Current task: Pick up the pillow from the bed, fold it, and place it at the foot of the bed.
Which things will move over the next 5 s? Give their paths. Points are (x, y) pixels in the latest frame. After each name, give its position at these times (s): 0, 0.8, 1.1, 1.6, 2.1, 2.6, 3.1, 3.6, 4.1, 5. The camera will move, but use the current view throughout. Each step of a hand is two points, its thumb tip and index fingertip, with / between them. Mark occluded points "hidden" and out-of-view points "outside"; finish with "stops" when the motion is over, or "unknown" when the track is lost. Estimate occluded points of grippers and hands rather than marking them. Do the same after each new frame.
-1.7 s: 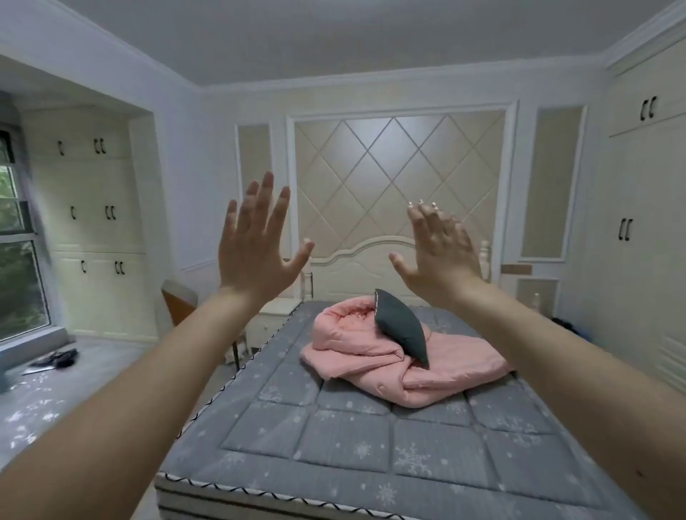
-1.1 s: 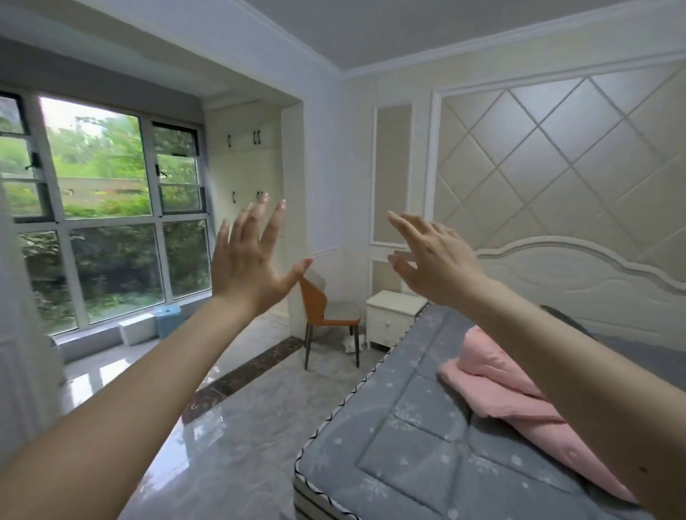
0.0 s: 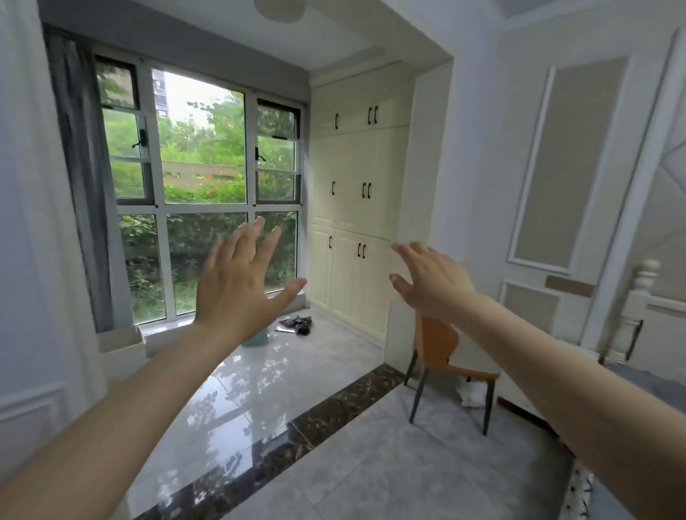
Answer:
left hand: (300, 277)/(272, 230) (435, 228)/(427, 216) (507, 251)/(503, 241) (661, 289)/(670, 287) outside outside outside outside outside outside
right hand: (389, 272)/(391, 239) (492, 245)/(494, 247) (568, 267)/(574, 276) outside outside outside outside outside outside outside

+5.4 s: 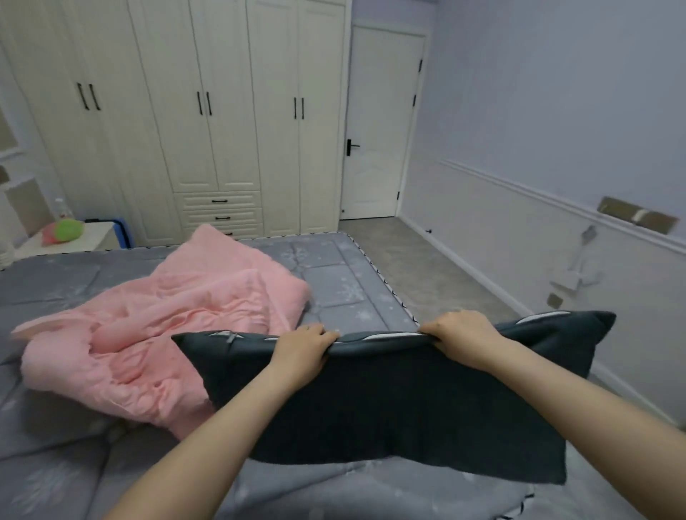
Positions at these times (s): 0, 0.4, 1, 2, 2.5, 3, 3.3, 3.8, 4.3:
dark green pillow: (397, 397) (438, 391) (409, 368) (403, 370) stops
pink quilt: (171, 322) (171, 322) (171, 322) (171, 322) (171, 322) (171, 322) (191, 335) (169, 338) (124, 362)
left hand: (312, 381)/(326, 356) (381, 338)/(387, 333) (387, 358)/(376, 365) (211, 319)/(189, 313) (135, 359)/(121, 355) (117, 387)/(110, 381) (108, 408)/(102, 403) (65, 416)/(68, 404) (20, 453)/(27, 438)
right hand: (429, 331)/(425, 333) (466, 307)/(463, 307) (386, 289)/(378, 280) (272, 300)/(269, 296) (211, 341)/(211, 332) (197, 386)/(195, 349) (192, 397)/(200, 376) (177, 383)/(183, 380) (113, 421)/(135, 426)

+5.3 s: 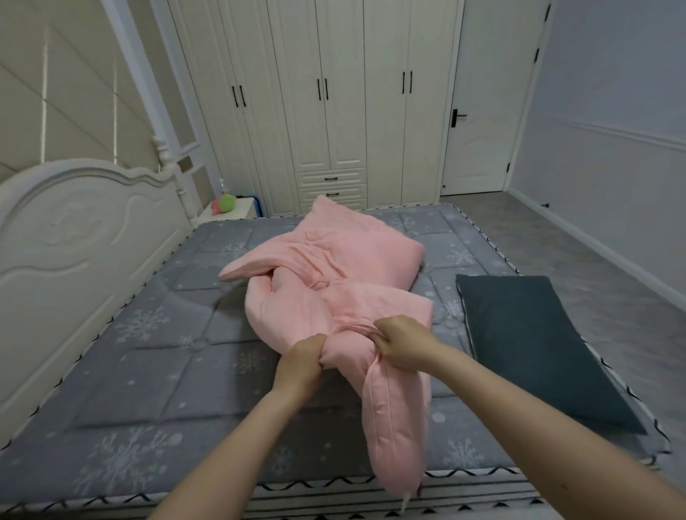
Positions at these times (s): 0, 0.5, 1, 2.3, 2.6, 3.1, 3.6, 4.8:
pink quilt: (343, 300) (338, 359) (376, 439) (367, 298) (357, 266) (348, 236) (337, 278) (344, 239)
left hand: (321, 354)/(326, 342) (262, 497)/(274, 494) outside (341, 193)/(349, 219) (345, 187)/(341, 202) (303, 182)/(307, 188) (277, 236)/(273, 241) (307, 211)/(293, 202)
right hand: (368, 331)/(381, 345) (348, 473)/outside outside (428, 139)/(400, 184) (371, 190)/(379, 188) (380, 164)/(376, 161) (319, 233)/(318, 217) (321, 215)/(326, 205)

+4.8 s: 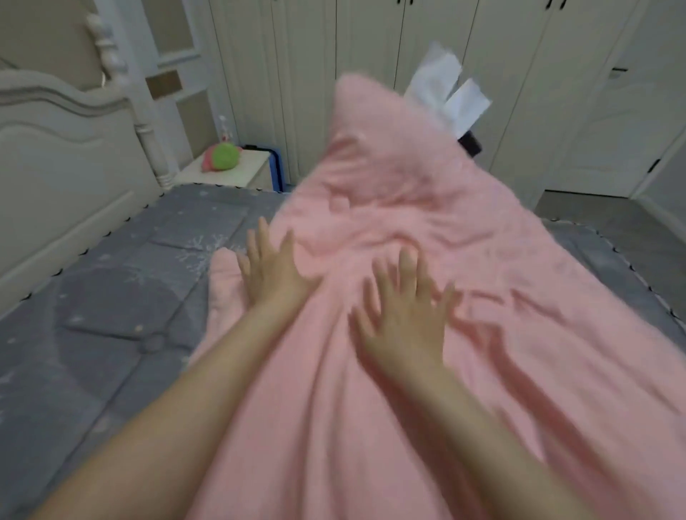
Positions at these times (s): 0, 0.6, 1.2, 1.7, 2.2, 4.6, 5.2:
pink quilt: (407, 332) (370, 427) (370, 427) (362, 407) (354, 447) hidden hidden
left hand: (324, 265)/(292, 227) (322, 430)/(295, 404) (267, 424)/(198, 418) unknown
right hand: (364, 309)/(384, 267) (387, 420)/(401, 393) (491, 405)/(542, 367) (474, 408)/(510, 391) (434, 427)/(440, 442) unknown

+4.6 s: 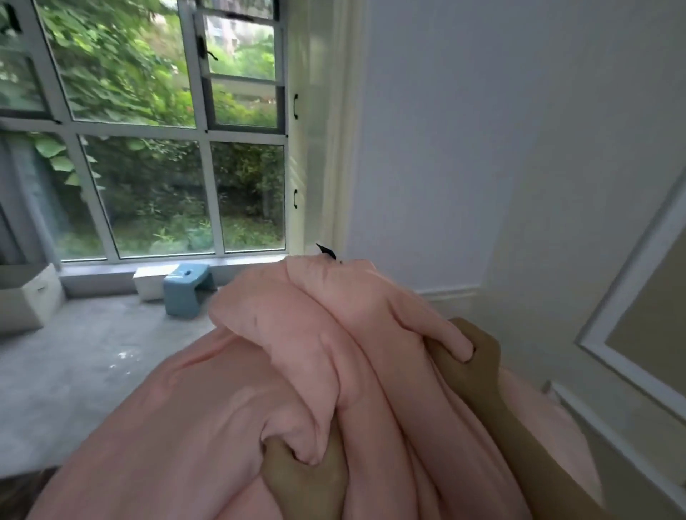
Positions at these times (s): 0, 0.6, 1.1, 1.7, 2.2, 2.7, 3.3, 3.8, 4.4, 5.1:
pink quilt: hidden hidden hidden (299, 426) (314, 420) stops

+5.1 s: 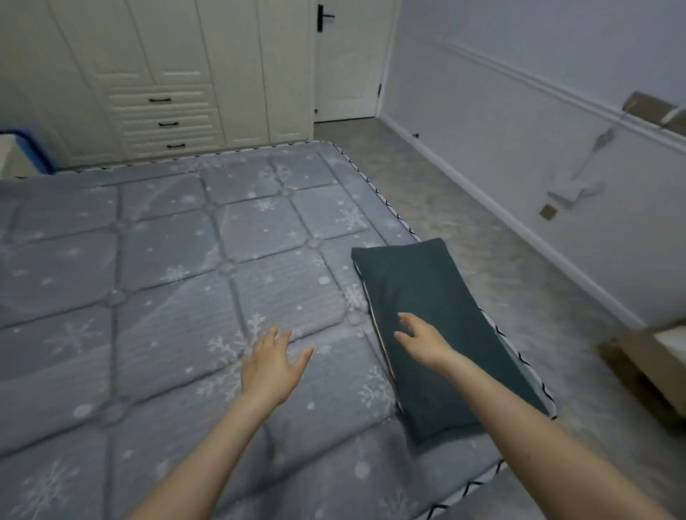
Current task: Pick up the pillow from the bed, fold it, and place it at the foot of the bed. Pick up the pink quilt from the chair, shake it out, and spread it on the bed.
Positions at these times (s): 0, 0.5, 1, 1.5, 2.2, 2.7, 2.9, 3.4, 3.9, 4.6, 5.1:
dark green pillow: (439, 332) (439, 332) (445, 326) (433, 323) (395, 269) (346, 155) (336, 176) (336, 176) hidden hidden hidden
left hand: (311, 345)/(290, 327) (412, 324)/(389, 315) (414, 321)/(390, 322) (401, 300)/(389, 306) (351, 238)/(341, 240) (327, 130)/(307, 128) (320, 156)/(299, 152) (266, 124)/(265, 143) unknown
right hand: (395, 334)/(399, 315) (480, 316)/(480, 305) (485, 307)/(491, 306) (465, 299)/(467, 293) (429, 232)/(427, 230) (399, 116)/(396, 120) (383, 149)/(383, 151) (331, 119)/(318, 131) outside unknown

